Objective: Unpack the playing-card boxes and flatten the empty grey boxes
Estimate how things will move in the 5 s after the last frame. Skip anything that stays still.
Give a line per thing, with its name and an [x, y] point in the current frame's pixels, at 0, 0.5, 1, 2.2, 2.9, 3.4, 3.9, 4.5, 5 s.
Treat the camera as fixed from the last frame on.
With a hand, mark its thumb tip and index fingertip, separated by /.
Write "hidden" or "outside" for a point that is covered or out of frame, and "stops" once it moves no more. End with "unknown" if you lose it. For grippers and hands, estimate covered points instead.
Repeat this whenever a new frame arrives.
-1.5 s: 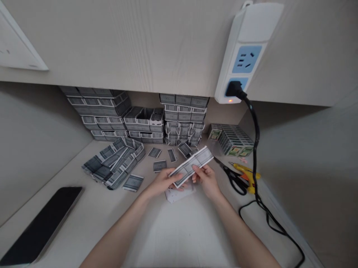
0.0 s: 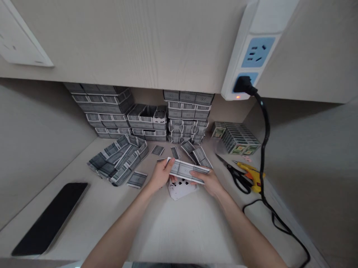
grey strip of interlocked cards: [189, 171] [189, 172] [190, 172] [195, 166] [194, 174] [187, 172] [174, 155] [167, 155] [171, 159]
spade playing card with grey back: [180, 187] [180, 187] [180, 187] [180, 187] [180, 187] [180, 187] [181, 179] [194, 164] [194, 167]
left hand: [176, 161]/[176, 169] [177, 161]/[177, 169] [178, 162]/[177, 170] [184, 170]/[179, 153] [182, 170]/[181, 179] [176, 163]/[174, 176] [164, 152]/[167, 160] [157, 151]/[158, 160] [160, 152]/[161, 160]
right hand: [193, 174]/[191, 169] [193, 174]/[191, 170] [192, 174]/[191, 171] [197, 168]/[196, 164] [191, 173]/[190, 171] [191, 171]/[190, 175] [183, 190]/[184, 172] [200, 164]/[194, 177] [196, 168]/[194, 183]

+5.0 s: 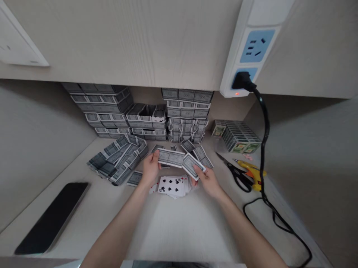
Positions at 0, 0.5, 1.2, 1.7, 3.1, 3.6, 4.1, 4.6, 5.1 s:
grey strip of interlocked cards: [171, 158] [170, 160] [170, 161] [173, 161] [178, 159] [184, 166] [186, 167] [184, 163] [185, 166]
spade playing card with grey back: [193, 166] [191, 171] [191, 171] [191, 171] [193, 158] [195, 167] hidden hidden hidden
left hand: [160, 152]/[161, 160] [158, 151]/[159, 162] [171, 160]/[168, 157] [174, 162]/[170, 158] [178, 162]/[172, 158] [187, 170]/[182, 164] [187, 171]/[182, 167] [175, 160]/[176, 166] [174, 160]/[174, 167]
right hand: [195, 167]/[194, 182] [191, 171]/[193, 180] [192, 170]/[194, 176] [192, 170]/[190, 173] [199, 165]/[204, 154] [197, 168]/[196, 156] [198, 167]/[194, 174] [195, 167]/[192, 170] [196, 165]/[196, 176]

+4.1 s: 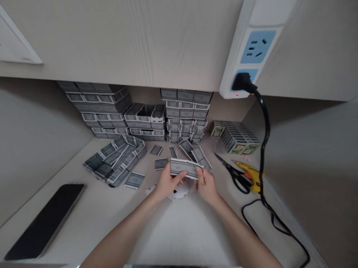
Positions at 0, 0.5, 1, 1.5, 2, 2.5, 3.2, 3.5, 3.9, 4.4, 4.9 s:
grey strip of interlocked cards: [185, 168] [183, 165] [184, 168] [177, 162] [180, 165] [182, 167] [207, 151] [204, 149] [201, 155] stops
left hand: [186, 173]/[180, 168] [174, 161]/[175, 167] [173, 162]/[173, 168] [164, 156]/[165, 163] [170, 159]/[170, 167] [171, 161]/[171, 168] [166, 160]/[167, 160] [167, 162]/[168, 162] [164, 168]/[168, 159] [166, 167]/[167, 155] [167, 167]/[168, 155]
right hand: [197, 169]/[193, 176] [194, 169]/[191, 171] [195, 167]/[195, 177] [195, 166]/[191, 170] [191, 170]/[189, 175] [191, 171]/[191, 176] [210, 159]/[207, 159] [206, 161]/[201, 162] [208, 160]/[211, 170] [187, 177]/[189, 175] [179, 197]/[177, 180]

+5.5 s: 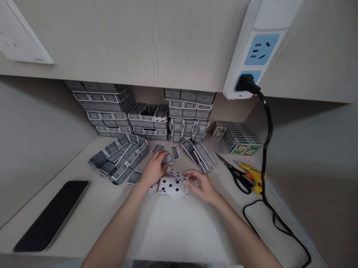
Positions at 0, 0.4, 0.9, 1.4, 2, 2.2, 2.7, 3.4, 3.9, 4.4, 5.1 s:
six of spades playing card: [178, 175] [186, 166] [190, 168] [191, 168] [189, 169] [191, 165] [190, 164] [188, 165] [187, 167] [174, 155] [174, 156]
folded grey card piece: [167, 159] [171, 161] [175, 165] [176, 168] [181, 170] [185, 163] [184, 163] [181, 163] [179, 165] [166, 157] [166, 156]
folded grey card piece: [158, 148] [158, 148] [158, 148] [158, 148] [158, 148] [158, 148] [161, 157] [171, 166] [187, 177] [195, 162] [195, 167]
left hand: [168, 164]/[170, 153] [174, 166]/[175, 153] [177, 171]/[182, 157] [178, 173]/[184, 159] [185, 179]/[188, 160] [169, 160]/[170, 149] [166, 163]/[163, 152] [170, 160]/[172, 155] [173, 158]/[180, 170] [170, 155]/[172, 156] [170, 154]/[168, 153]
right hand: [185, 183]/[183, 174] [194, 169]/[189, 179] [199, 166]/[196, 180] [195, 170]/[192, 170] [192, 170]/[193, 175] [196, 166]/[199, 174] [195, 167]/[197, 174] [196, 167]/[189, 167] [192, 170]/[191, 176] [194, 168]/[200, 158] [194, 169]/[196, 167]

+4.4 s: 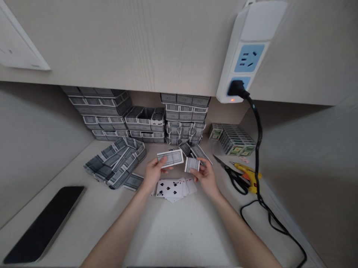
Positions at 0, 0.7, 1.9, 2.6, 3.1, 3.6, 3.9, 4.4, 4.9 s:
six of spades playing card: [171, 158] [171, 158] [175, 167] [176, 170] [175, 174] [175, 176] [176, 177] [181, 178] [171, 163]
folded grey card piece: [164, 159] [164, 159] [169, 167] [170, 169] [169, 173] [168, 176] [169, 177] [175, 178] [164, 165]
folded grey card piece: [192, 165] [192, 169] [193, 169] [194, 172] [192, 175] [191, 176] [190, 177] [189, 178] [177, 161]
left hand: [167, 158]/[169, 158] [167, 157]/[165, 156] [177, 166]/[174, 161] [177, 168]/[174, 165] [174, 170]/[173, 168] [176, 172]/[177, 169] [177, 173]/[178, 170] [181, 170]/[182, 170] [170, 162]/[168, 161]
right hand: [192, 170]/[198, 160] [191, 171]/[193, 169] [193, 170]/[192, 168] [193, 170]/[196, 167] [188, 172]/[191, 170] [187, 172]/[191, 170] [187, 173]/[190, 171] [186, 174]/[189, 172] [181, 184]/[182, 170]

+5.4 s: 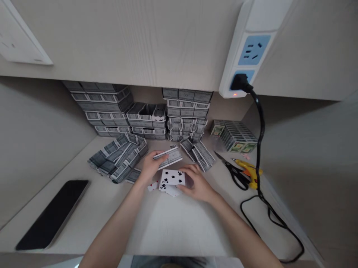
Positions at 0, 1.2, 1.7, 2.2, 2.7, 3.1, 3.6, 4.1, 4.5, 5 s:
six of spades playing card: [169, 157] [169, 161] [167, 161] [166, 163] [166, 164] [167, 164] [168, 165] [170, 165] [171, 166] [172, 168]
folded grey card piece: [162, 159] [162, 162] [160, 161] [159, 163] [159, 163] [160, 163] [161, 163] [163, 163] [164, 164] [166, 165]
folded grey card piece: [175, 155] [175, 161] [173, 161] [171, 165] [172, 167] [173, 167] [174, 167] [176, 168] [177, 169] [179, 169]
five of spades playing card: [173, 177] [190, 166] [190, 163] [189, 170] [189, 172] [190, 172] stops
left hand: [168, 156]/[165, 154] [168, 158]/[167, 155] [166, 158]/[165, 155] [166, 159]/[165, 156] [166, 160]/[166, 158] [167, 160]/[166, 158] [169, 159]/[168, 159] [170, 160]/[169, 160] [171, 161]/[171, 161] [174, 163]/[174, 162]
right hand: [180, 188]/[179, 172] [189, 170]/[191, 180] [190, 168]/[193, 176] [189, 174]/[185, 174] [193, 176]/[186, 176] [195, 176]/[192, 180] [195, 176]/[196, 181] [196, 176]/[195, 181] [196, 176]/[194, 180] [195, 176]/[192, 179]

